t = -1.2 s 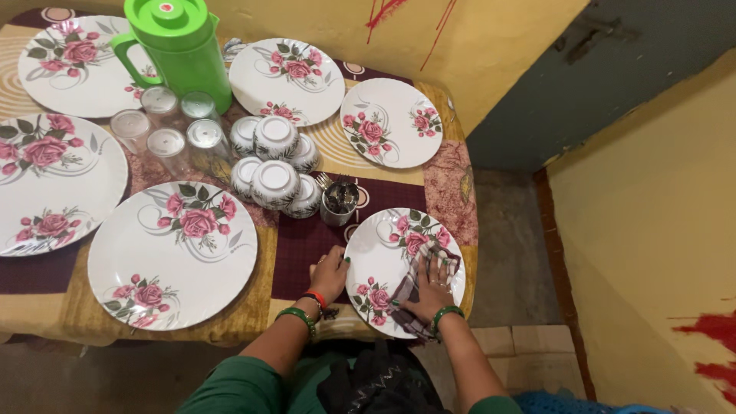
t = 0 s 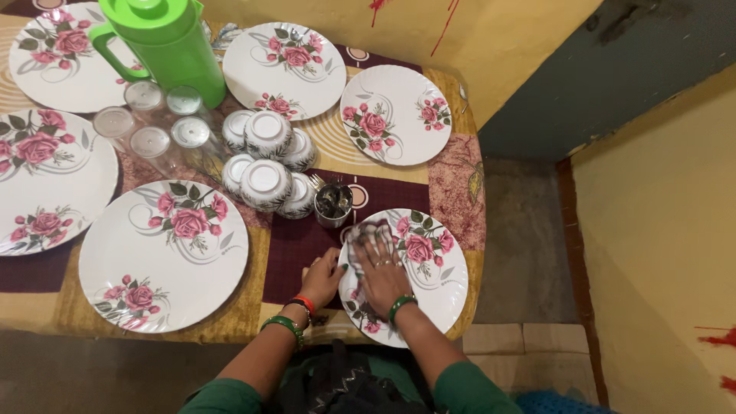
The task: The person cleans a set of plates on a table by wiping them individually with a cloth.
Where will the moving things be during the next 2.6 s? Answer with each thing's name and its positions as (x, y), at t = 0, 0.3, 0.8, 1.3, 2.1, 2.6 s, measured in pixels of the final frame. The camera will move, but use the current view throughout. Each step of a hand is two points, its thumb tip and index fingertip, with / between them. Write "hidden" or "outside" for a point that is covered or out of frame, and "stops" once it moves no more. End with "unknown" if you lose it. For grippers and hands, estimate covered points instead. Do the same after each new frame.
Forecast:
checkered cloth: (370, 260) (424, 237) (409, 296) (395, 238) (365, 260) (448, 261)
right hand: (360, 276)/(355, 242) (407, 250)/(409, 218) (390, 305)/(399, 279) (378, 254)/(377, 228) (352, 276)/(353, 244) (428, 264)/(443, 236)

